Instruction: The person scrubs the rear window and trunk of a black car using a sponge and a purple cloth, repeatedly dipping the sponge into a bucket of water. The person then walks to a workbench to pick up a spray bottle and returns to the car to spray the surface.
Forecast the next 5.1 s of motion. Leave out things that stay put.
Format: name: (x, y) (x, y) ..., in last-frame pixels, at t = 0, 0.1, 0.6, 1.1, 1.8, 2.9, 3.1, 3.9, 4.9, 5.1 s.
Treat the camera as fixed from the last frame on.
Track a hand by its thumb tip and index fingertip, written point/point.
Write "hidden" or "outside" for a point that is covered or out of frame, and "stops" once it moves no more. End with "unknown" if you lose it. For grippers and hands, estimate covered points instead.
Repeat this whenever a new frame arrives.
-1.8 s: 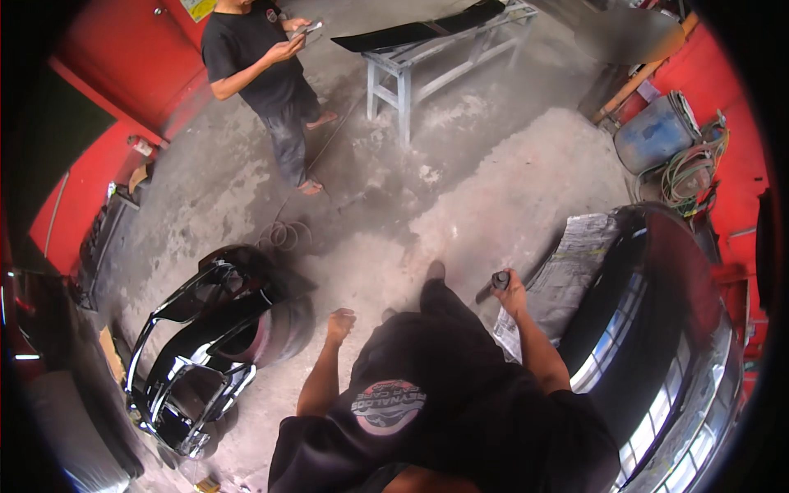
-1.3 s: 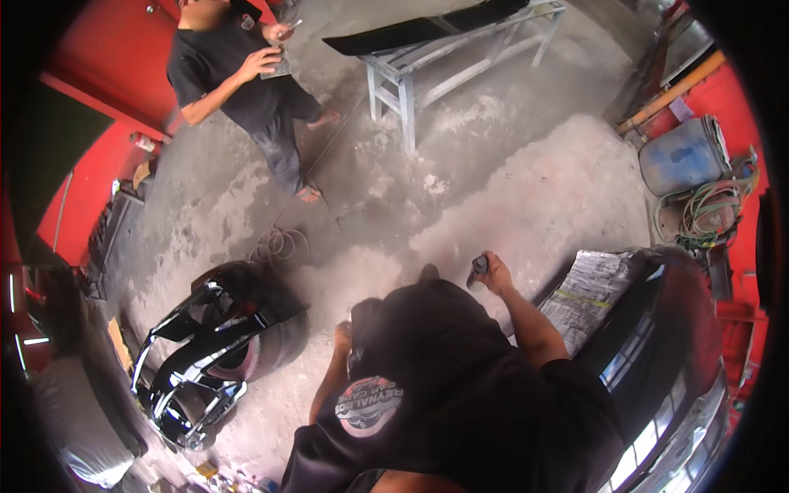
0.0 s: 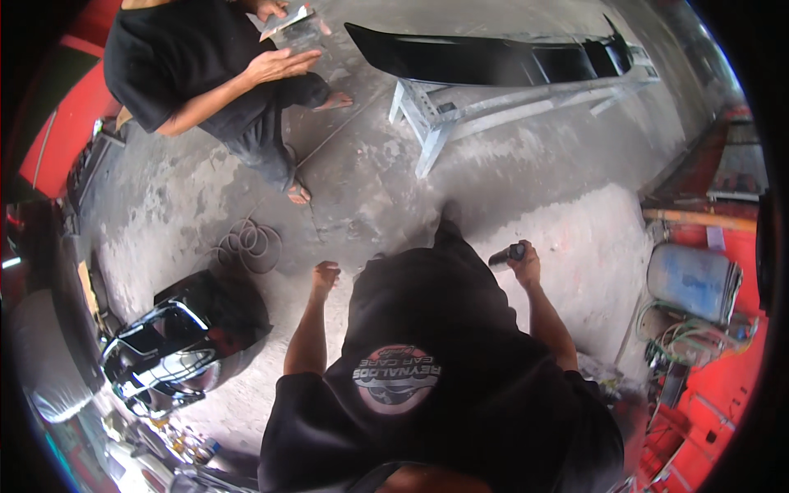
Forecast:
dark spray can: (508, 254) (511, 239) (520, 193) (511, 202) (517, 205) (525, 216) (526, 220) (518, 237) (535, 262) (527, 253)
left hand: (338, 269)/(337, 264) (349, 281)/(348, 277) (397, 284)/(395, 281) (400, 271)/(400, 265) (402, 269)/(402, 263) (392, 262)/(390, 256) (382, 263)/(385, 259) (349, 274)/(352, 271) (368, 278)/(368, 271) (356, 269)/(355, 263)
right hand: (508, 261)/(521, 240) (512, 248)/(521, 226) (523, 200)/(524, 179) (514, 209)/(516, 187) (517, 214)/(520, 194) (524, 224)/(528, 205) (525, 226)/(530, 208) (519, 243)/(530, 222) (536, 270)/(550, 250) (527, 261)/(542, 242)

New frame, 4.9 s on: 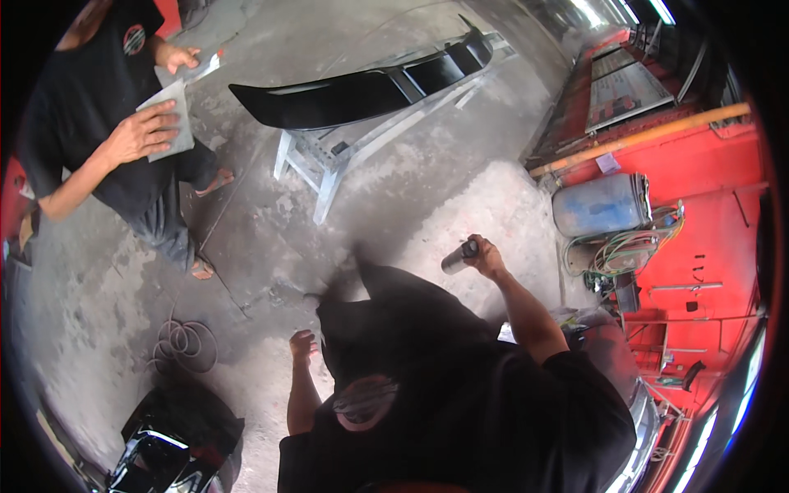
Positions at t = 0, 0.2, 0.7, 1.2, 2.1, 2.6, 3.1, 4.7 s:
dark spray can: (460, 255) (450, 251) (446, 251) (448, 255) (451, 248) (444, 252) (448, 254) (438, 259)
left hand: (312, 334)/(308, 328) (297, 331)/(294, 326) (307, 333)/(304, 327) (297, 329)/(296, 323) (310, 331)/(308, 325) (294, 328)/(293, 322) (306, 331)/(303, 325) (297, 333)/(297, 325)
right hand: (464, 261)/(469, 239) (452, 257)/(458, 236) (451, 257)/(457, 235) (452, 260)/(458, 238) (456, 255)/(461, 231) (448, 258)/(454, 234) (451, 259)/(457, 237) (438, 265)/(446, 242)

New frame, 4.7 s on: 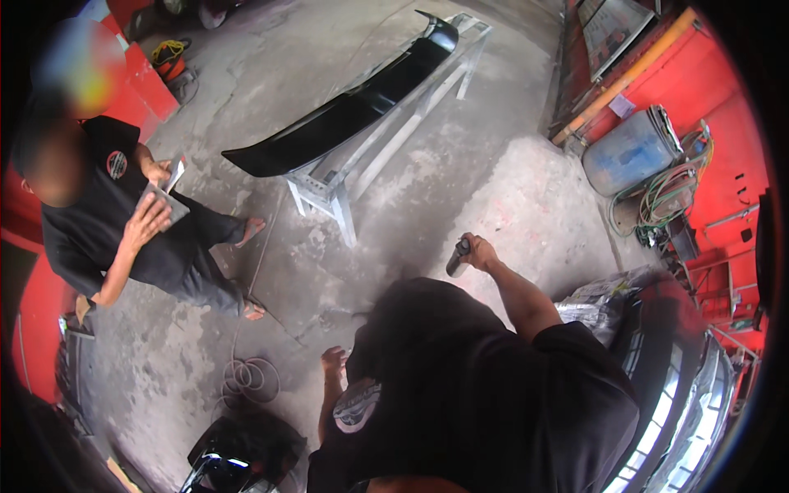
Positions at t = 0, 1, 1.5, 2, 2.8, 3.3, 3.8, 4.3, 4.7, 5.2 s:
dark spray can: (459, 255) (457, 258) (451, 253) (449, 251) (448, 257) (438, 254) (437, 247) (424, 258) (387, 276) (404, 281)
left hand: (342, 352)/(342, 345) (347, 352)/(346, 347) (345, 351)/(342, 345) (347, 354)/(344, 349) (348, 357)/(345, 350) (352, 368)/(347, 363) (371, 355)/(365, 350) (393, 377)/(393, 374) (362, 406)/(361, 399) (323, 402)/(320, 396)
right hand: (460, 261)/(463, 237) (460, 263)/(462, 239) (456, 255)/(455, 232) (454, 257)/(453, 234) (448, 258)/(451, 240) (441, 262)/(437, 238) (441, 251)/(432, 231) (431, 262)/(416, 251) (393, 281)/(378, 264) (407, 288)/(399, 265)

